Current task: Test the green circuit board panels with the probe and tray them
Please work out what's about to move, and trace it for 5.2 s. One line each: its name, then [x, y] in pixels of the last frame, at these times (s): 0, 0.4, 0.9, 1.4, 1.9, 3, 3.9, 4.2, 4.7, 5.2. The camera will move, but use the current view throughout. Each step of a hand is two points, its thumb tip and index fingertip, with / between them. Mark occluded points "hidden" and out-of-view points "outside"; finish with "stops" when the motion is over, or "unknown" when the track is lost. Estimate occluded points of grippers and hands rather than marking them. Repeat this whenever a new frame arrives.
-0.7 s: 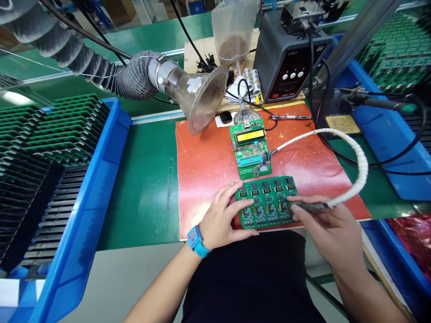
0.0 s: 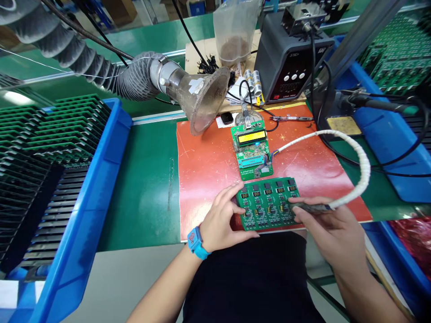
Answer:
test probe with white-wrapped cable: [317, 209] [317, 208] [320, 210] [304, 212] [298, 211] [298, 210] [298, 211] [298, 211] [299, 210] [302, 214]
left hand: [259, 239]/[245, 213] [259, 239]/[245, 212] [259, 239]/[245, 212] [259, 238]/[245, 212] [259, 237]/[245, 213] [269, 232]/[269, 205] [268, 233]/[263, 193] [265, 244]/[254, 190] [262, 239]/[253, 190] [263, 238]/[254, 191]
right hand: [295, 209]/[301, 203] [296, 208]/[303, 202] [298, 209]/[306, 203] [287, 212]/[291, 205] [281, 210]/[284, 205] stops

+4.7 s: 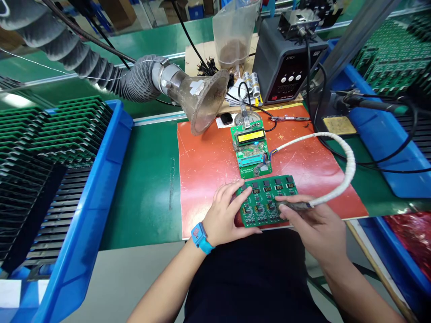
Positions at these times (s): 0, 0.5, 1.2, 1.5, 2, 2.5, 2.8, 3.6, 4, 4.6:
test probe with white-wrapped cable: [297, 206] [301, 209] [283, 210] stops
left hand: [262, 236]/[253, 188] [263, 234]/[253, 188] [263, 233]/[253, 188] [262, 233]/[252, 188] [260, 231]/[253, 207] [260, 232]/[254, 206] [260, 232]/[255, 206] [260, 232]/[243, 212] [261, 232]/[243, 211] [261, 232]/[244, 205]
right hand: [283, 206]/[284, 201] [283, 208]/[285, 202] [269, 210]/[270, 203] stops

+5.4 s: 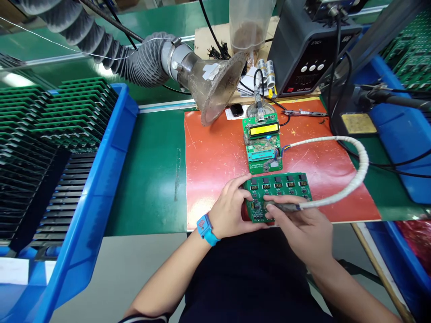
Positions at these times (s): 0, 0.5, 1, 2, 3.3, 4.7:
green circuit board panel: [279, 198] [279, 198] [279, 198] [279, 198] [279, 198] [237, 183]
left hand: [270, 229]/[254, 201] [271, 229]/[254, 201] [266, 223]/[254, 200] [268, 225]/[260, 190] [271, 232]/[260, 190] [228, 213]/[212, 177]

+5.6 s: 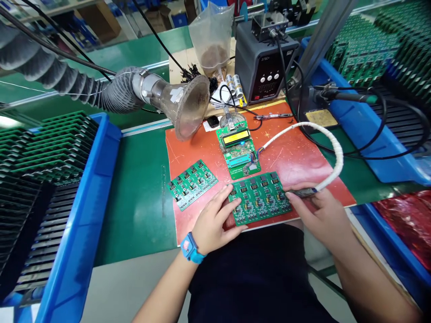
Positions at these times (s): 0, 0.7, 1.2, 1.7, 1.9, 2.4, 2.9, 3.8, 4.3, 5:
test probe with white-wrapped cable: [303, 192] [306, 194] [307, 194] [307, 194] [307, 193] [307, 194] [306, 193] [296, 194] stops
left hand: [243, 226]/[241, 200] [246, 231]/[239, 206] [247, 233]/[237, 210] [247, 231]/[239, 199] [245, 227]/[247, 203] stops
right hand: [288, 194]/[289, 190] [290, 196]/[292, 191] [290, 196]/[293, 191] [290, 197]/[292, 192] [290, 196]/[291, 191] [290, 196]/[292, 191] [289, 196]/[291, 191] [281, 196]/[282, 192] [279, 198]/[279, 194] [280, 198]/[280, 195]

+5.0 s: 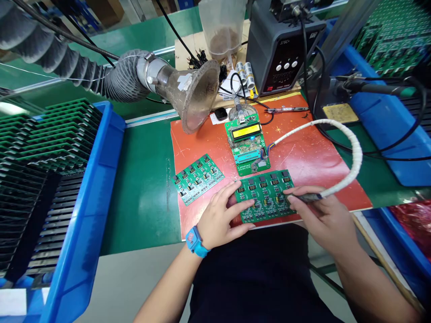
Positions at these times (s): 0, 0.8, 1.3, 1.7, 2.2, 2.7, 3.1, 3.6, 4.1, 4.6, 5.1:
test probe with white-wrapped cable: [307, 196] [306, 196] [306, 196] [306, 196] [307, 196] [310, 196] [296, 201] [292, 202] stops
left hand: [251, 225]/[252, 202] [268, 221]/[265, 198] [268, 222]/[264, 197] [263, 224]/[253, 197] [260, 224]/[253, 202] stops
right hand: [291, 198]/[291, 195] [290, 198]/[290, 193] [291, 198]/[291, 194] [290, 198]/[290, 194] [290, 197]/[290, 194] [293, 197]/[293, 194] [280, 201]/[279, 196] stops

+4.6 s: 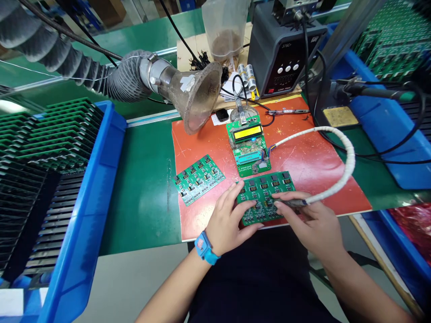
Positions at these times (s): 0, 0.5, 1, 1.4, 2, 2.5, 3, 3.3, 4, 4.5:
test probe with white-wrapped cable: [294, 204] [294, 204] [293, 203] [293, 203] [294, 203] [297, 200] [282, 204] stops
right hand: [279, 203]/[278, 199] [278, 203]/[278, 199] [278, 203]/[278, 199] [278, 203]/[279, 199] [278, 202]/[279, 199] [279, 201]/[280, 197] [268, 205]/[267, 201] stops

